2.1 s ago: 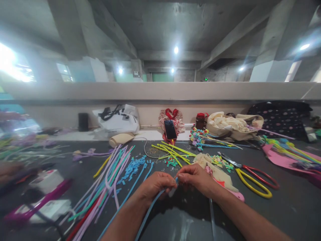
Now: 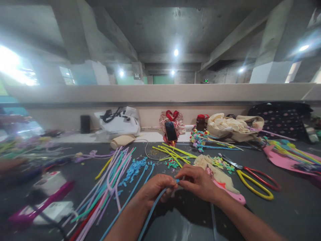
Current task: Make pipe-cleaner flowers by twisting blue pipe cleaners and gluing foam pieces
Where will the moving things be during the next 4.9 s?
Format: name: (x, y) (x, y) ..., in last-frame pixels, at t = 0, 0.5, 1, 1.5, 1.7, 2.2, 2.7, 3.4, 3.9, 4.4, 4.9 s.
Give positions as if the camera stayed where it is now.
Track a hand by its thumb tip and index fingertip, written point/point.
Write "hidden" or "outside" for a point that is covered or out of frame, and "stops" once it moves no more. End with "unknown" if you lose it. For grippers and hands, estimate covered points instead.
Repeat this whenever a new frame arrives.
blue pipe cleaner with flower tip: (156, 202) (158, 199) (158, 201) (177, 173) (177, 173) (177, 174) (167, 202) (167, 200) (166, 202) (165, 199) (166, 194)
left hand: (175, 184)/(175, 189) (176, 175)/(172, 178) (176, 173)/(172, 175) (177, 175)/(175, 176) (176, 176)/(175, 179) (177, 177)/(177, 180) (178, 173)/(180, 184) (178, 181)/(177, 183) (179, 184)/(177, 186) (179, 180)/(176, 182) (173, 169)/(171, 169)
right hand: (181, 184)/(176, 182) (183, 170)/(184, 172) (183, 167)/(188, 179) (180, 173)/(178, 175) (180, 173)/(178, 176) (179, 171)/(177, 173) (181, 175)/(180, 177) (182, 176)/(178, 171) (182, 184)/(177, 182) (182, 177)/(176, 169) (180, 171)/(186, 180)

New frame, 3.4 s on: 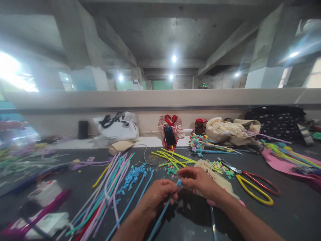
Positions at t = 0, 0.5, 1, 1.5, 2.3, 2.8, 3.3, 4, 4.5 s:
blue pipe cleaner with flower tip: (166, 208) (165, 209) (164, 207) (165, 201) (177, 201) (178, 202) (170, 205) (174, 215) (173, 214)
left hand: (178, 187)/(176, 190) (178, 191)/(176, 193) (178, 186)/(176, 189) (172, 174)/(171, 175) (178, 183)/(175, 178) (180, 182)/(172, 171) (179, 182)/(178, 179) (180, 205)/(187, 205) (182, 201)/(184, 185)
right hand: (181, 182)/(177, 177) (182, 190)/(177, 188) (181, 183)/(175, 175) (180, 176)/(185, 186) (182, 174)/(179, 174) (177, 179)/(177, 186) (178, 181)/(179, 187) (177, 190)/(172, 186) (180, 187)/(179, 189)

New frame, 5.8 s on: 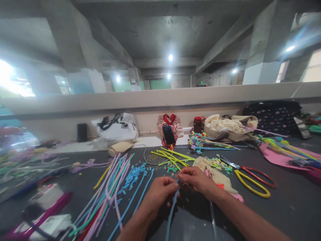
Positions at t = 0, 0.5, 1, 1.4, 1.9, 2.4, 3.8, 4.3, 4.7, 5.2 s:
blue pipe cleaner with flower tip: (173, 207) (169, 206) (169, 204) (168, 201) (166, 201) (167, 205) (163, 204) (161, 207) (164, 200) (166, 197)
left hand: (181, 184)/(178, 189) (181, 186)/(178, 187) (180, 183)/(177, 186) (179, 183)/(177, 186) (180, 184)/(176, 189) (181, 187)/(178, 189) (178, 186)/(176, 190) (178, 188)/(173, 189) (177, 179)/(174, 182) (175, 175)/(168, 166)
right hand: (178, 177)/(178, 181) (178, 181)/(179, 181) (178, 176)/(177, 180) (179, 178)/(175, 175) (180, 184)/(175, 180) (180, 181)/(180, 182) (180, 188)/(175, 183) (178, 189)/(175, 186) (179, 185)/(173, 169) (174, 174)/(173, 183)

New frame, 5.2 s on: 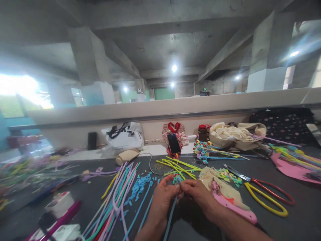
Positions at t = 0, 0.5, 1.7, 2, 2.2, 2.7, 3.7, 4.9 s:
blue pipe cleaner with flower tip: (173, 210) (196, 213) (197, 223) (196, 221) (194, 221) (192, 213) (192, 211) (184, 204)
left hand: (181, 186)/(174, 177) (177, 181)/(180, 184) (182, 191)/(181, 195) (183, 190)/(181, 195) (183, 189)/(180, 194) (179, 186)/(182, 189) (182, 187)/(178, 190) (175, 180)/(173, 185)
right hand: (180, 185)/(180, 195) (183, 189)/(187, 195) (183, 199)/(188, 204) (184, 199)/(188, 205) (183, 200)/(188, 207) (184, 194)/(185, 202) (179, 197)/(179, 206) (179, 199)/(182, 205)

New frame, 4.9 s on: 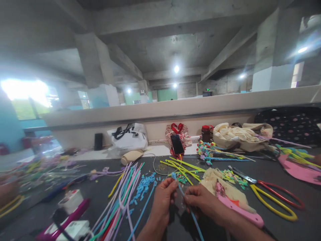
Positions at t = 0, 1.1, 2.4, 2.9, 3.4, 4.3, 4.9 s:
blue pipe cleaner with flower tip: (188, 204) (186, 199) (177, 197) (182, 196) (186, 194) (181, 204) (180, 206)
left hand: (180, 181)/(178, 186) (152, 173)/(153, 172) (179, 183)/(181, 187) (183, 187)/(186, 192) (184, 185)/(187, 190) (184, 184)/(187, 187) (183, 183)/(187, 186)

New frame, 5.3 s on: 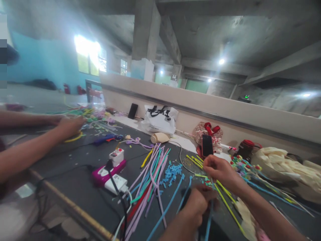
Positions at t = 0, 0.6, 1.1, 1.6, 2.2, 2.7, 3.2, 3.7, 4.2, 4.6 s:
blue pipe cleaner with flower tip: (210, 214) (211, 216) (212, 214) (217, 212) (217, 214) (217, 216) (218, 215) (216, 214) (209, 207) (211, 209)
left hand: (220, 191)/(218, 195) (218, 184)/(214, 185) (223, 193)/(219, 195) (229, 197)/(223, 199) (229, 200)/(221, 205) (230, 202)/(221, 206) (232, 203)/(223, 206) (230, 201)/(221, 204) (223, 194)/(214, 197) (226, 195)/(218, 198)
right hand: (203, 168)/(204, 170) (231, 197)/(230, 200) (229, 196)/(227, 196) (227, 196)/(226, 196) (229, 202)/(228, 205) (229, 203)/(229, 205) (230, 203)/(230, 208) (229, 201)/(229, 207) (263, 193)/(257, 197) outside

